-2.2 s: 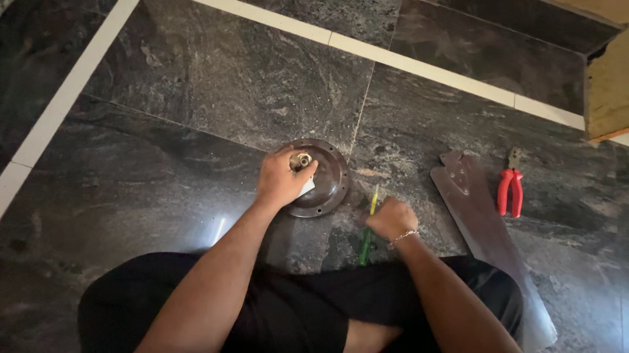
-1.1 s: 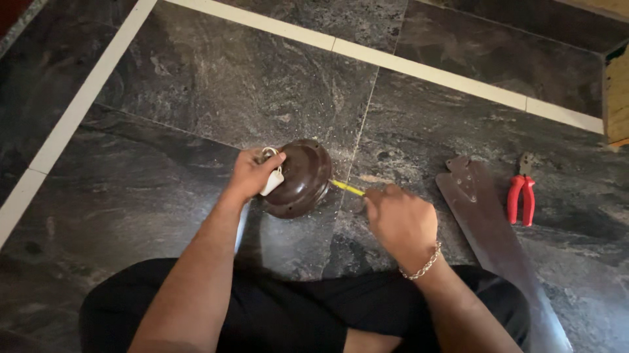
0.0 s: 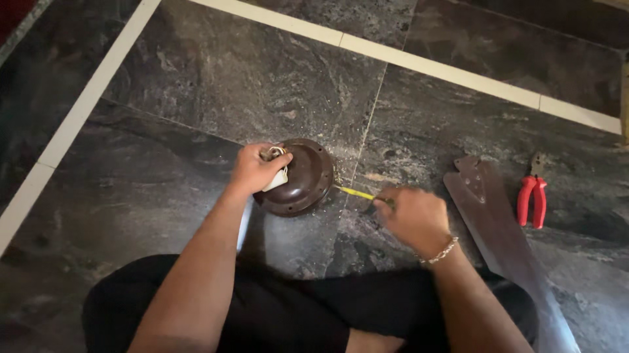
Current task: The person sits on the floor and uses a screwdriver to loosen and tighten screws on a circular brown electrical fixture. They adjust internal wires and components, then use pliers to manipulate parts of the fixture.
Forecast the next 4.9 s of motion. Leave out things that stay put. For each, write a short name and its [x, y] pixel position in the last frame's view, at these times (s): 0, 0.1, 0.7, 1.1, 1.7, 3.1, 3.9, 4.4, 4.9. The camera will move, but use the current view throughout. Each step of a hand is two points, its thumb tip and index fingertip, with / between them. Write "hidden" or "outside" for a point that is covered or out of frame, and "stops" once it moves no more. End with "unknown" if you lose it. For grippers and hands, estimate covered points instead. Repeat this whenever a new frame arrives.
round brown fan motor housing with white capacitor: [295, 177] [293, 177] [295, 170] [301, 170] [302, 173] [306, 174] stops
screwdriver with green handle and yellow shaft: [376, 199] [381, 201] [372, 202] [374, 205] [369, 213] [370, 201] [370, 216] [366, 215] [370, 203]
left hand: [289, 157]/[281, 154] [288, 156]/[281, 155] [287, 147]/[280, 153] [296, 146]/[285, 148] [307, 158]/[293, 148] [314, 167]/[306, 141] [319, 161]/[291, 140] stops
right hand: [378, 206]/[382, 201] [382, 205]/[385, 200] [374, 204]/[377, 202] [373, 209]/[378, 211] [362, 212]/[369, 214] [363, 208]/[375, 212] [364, 218]/[380, 224] [359, 216]/[373, 220] [368, 219]/[372, 215]

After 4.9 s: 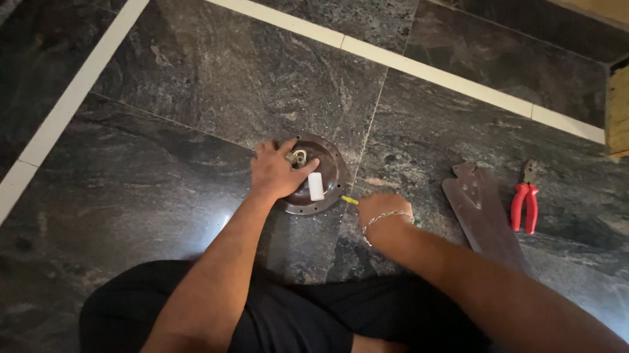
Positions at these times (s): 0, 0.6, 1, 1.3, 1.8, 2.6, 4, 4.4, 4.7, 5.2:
round brown fan motor housing with white capacitor: [308, 175] [307, 174] [307, 173] [307, 172] [310, 173] [310, 172] [306, 162] stops
screwdriver with green handle and yellow shaft: [370, 206] [357, 227] [360, 217] [366, 216] [355, 230] [358, 223] [369, 226] [359, 230] [351, 225] [353, 233]
left hand: [316, 165]/[293, 139] [321, 165]/[299, 127] [315, 164]/[307, 143] [318, 163]/[305, 143] [324, 169]/[295, 139] [323, 165]/[294, 141] [308, 135]/[301, 133] [307, 135]/[301, 132] [320, 149]/[308, 138] [305, 135]/[303, 133]
right hand: [368, 222]/[371, 218] [349, 228]/[361, 233] [362, 227]/[363, 226] [367, 230]/[371, 224] [348, 229]/[361, 234] [359, 233]/[361, 233] [359, 228]/[361, 226] [351, 234]/[362, 229] [344, 218]/[354, 208] [335, 193]/[339, 187]

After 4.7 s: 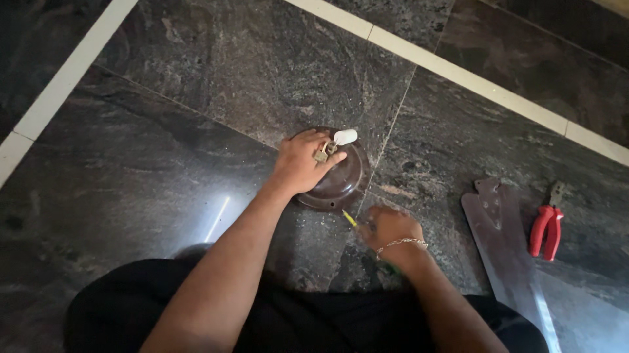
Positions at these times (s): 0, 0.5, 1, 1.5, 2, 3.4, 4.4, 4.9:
round brown fan motor housing with white capacitor: [329, 170] [330, 172] [331, 172] [337, 179] [340, 176] [342, 178] [332, 178] [328, 172]
left hand: [345, 155]/[332, 141] [332, 139]/[328, 135] [336, 137]/[326, 136] [341, 142]/[328, 148] [342, 139]/[327, 147] [345, 144]/[333, 148] [347, 155]/[340, 152] [343, 170]/[332, 144]
right hand: [359, 228]/[370, 218] [353, 202]/[357, 195] [352, 201]/[363, 180] [336, 219]/[376, 163] [330, 215]/[379, 163] [355, 216]/[367, 168] [352, 216]/[349, 168] [361, 210]/[356, 167]

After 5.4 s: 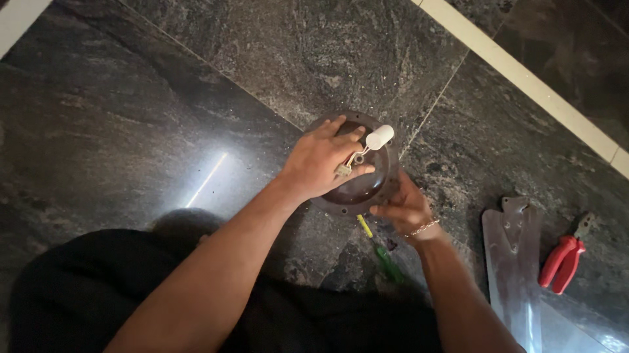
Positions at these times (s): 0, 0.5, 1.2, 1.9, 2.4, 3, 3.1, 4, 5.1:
left hand: [369, 174]/[359, 150] [324, 203]/[370, 134] [320, 201]/[372, 134] [321, 198]/[369, 132] stops
right hand: [377, 212]/[380, 160] [370, 213]/[382, 161] [369, 211]/[379, 161] [402, 246]/[403, 237] [377, 223]/[382, 215] [347, 216]/[350, 210] stops

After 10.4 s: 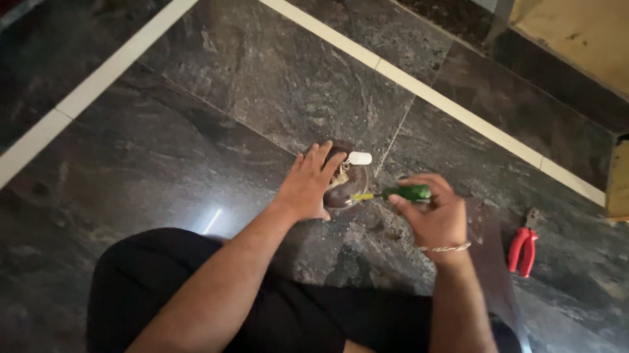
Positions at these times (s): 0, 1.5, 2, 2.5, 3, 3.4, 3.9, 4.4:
screwdriver with green handle and yellow shaft: [385, 194] [350, 200] [347, 201] [348, 200] [350, 200] [349, 202] stops
left hand: [328, 218]/[343, 152] [320, 221]/[340, 154] [319, 220]/[340, 154] [310, 225]/[329, 148] [317, 221]/[319, 146] stops
right hand: [390, 197]/[396, 182] [358, 196]/[366, 170] [355, 196]/[359, 176] [356, 196]/[363, 176] [356, 197]/[365, 177] [355, 200]/[363, 182] [352, 203]/[362, 187] [350, 207]/[363, 197]

